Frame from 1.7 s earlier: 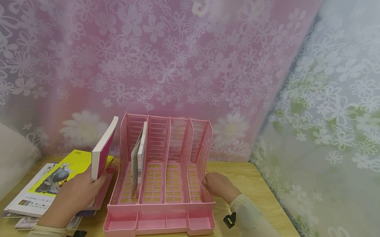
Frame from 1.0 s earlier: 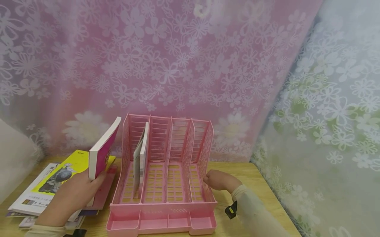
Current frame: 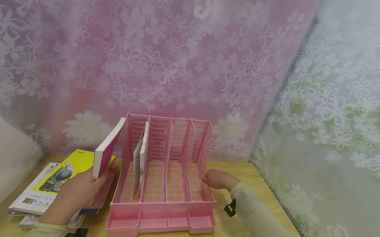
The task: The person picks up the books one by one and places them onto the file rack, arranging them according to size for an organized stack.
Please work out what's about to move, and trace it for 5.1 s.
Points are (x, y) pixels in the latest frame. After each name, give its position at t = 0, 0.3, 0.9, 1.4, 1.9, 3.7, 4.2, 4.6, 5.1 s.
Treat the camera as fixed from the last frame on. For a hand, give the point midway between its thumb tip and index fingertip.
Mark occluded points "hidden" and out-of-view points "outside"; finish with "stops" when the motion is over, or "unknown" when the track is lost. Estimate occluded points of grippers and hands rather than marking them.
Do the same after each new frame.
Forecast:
magenta paperback book: (108, 150) (109, 151) (95, 146) (75, 136) (76, 137) (129, 155) (133, 158) (132, 160) (133, 162)
left hand: (112, 166) (114, 165) (103, 162) (88, 148) (93, 150) (135, 169) (137, 172) stops

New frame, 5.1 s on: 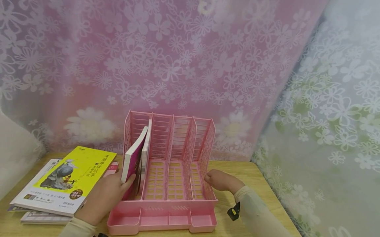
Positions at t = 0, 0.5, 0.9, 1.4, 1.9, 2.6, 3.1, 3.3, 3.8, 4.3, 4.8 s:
magenta paperback book: (134, 160) (135, 163) (135, 165) (139, 166) (138, 162) (132, 153) (136, 152) (139, 153) stops
left hand: (138, 172) (139, 175) (138, 184) (146, 178) (140, 181) (138, 171) (142, 164) (144, 165) (143, 165) (138, 160) (123, 171)

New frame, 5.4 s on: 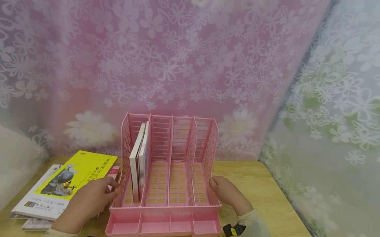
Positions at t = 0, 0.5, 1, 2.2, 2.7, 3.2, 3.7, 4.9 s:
left hand: (125, 190) (129, 189) (127, 189) (116, 180) (107, 179) (98, 192) (96, 197) (102, 194)

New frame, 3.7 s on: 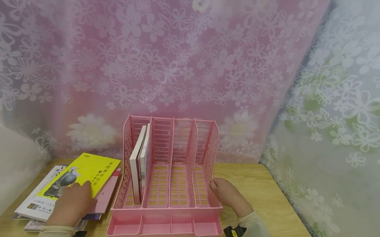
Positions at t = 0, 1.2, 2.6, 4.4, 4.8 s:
yellow paperback book with bird cover: (72, 184) (76, 186) (75, 186) hidden (85, 158)
left hand: (97, 198) (104, 195) (106, 196) unknown

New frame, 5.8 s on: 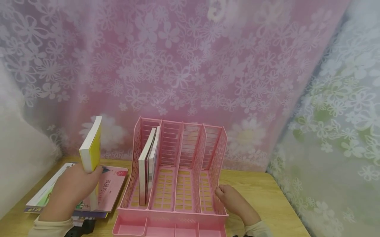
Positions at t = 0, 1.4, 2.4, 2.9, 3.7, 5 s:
yellow paperback book with bird cover: (93, 159) (106, 161) (111, 159) (112, 160) (107, 152) (95, 136)
left hand: (101, 167) (110, 166) (111, 175) (116, 171) (109, 171) (101, 151)

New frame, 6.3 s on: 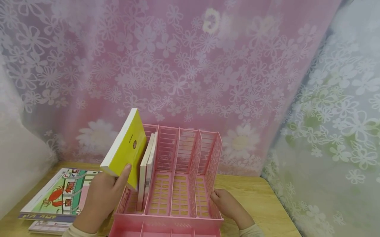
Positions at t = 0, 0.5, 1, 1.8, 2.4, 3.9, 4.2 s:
yellow paperback book with bird cover: (128, 151) (134, 161) (136, 166) (136, 169) (140, 169) (139, 163) (138, 162)
left hand: (135, 164) (137, 178) (140, 181) (149, 179) (143, 180) (140, 175) (137, 171)

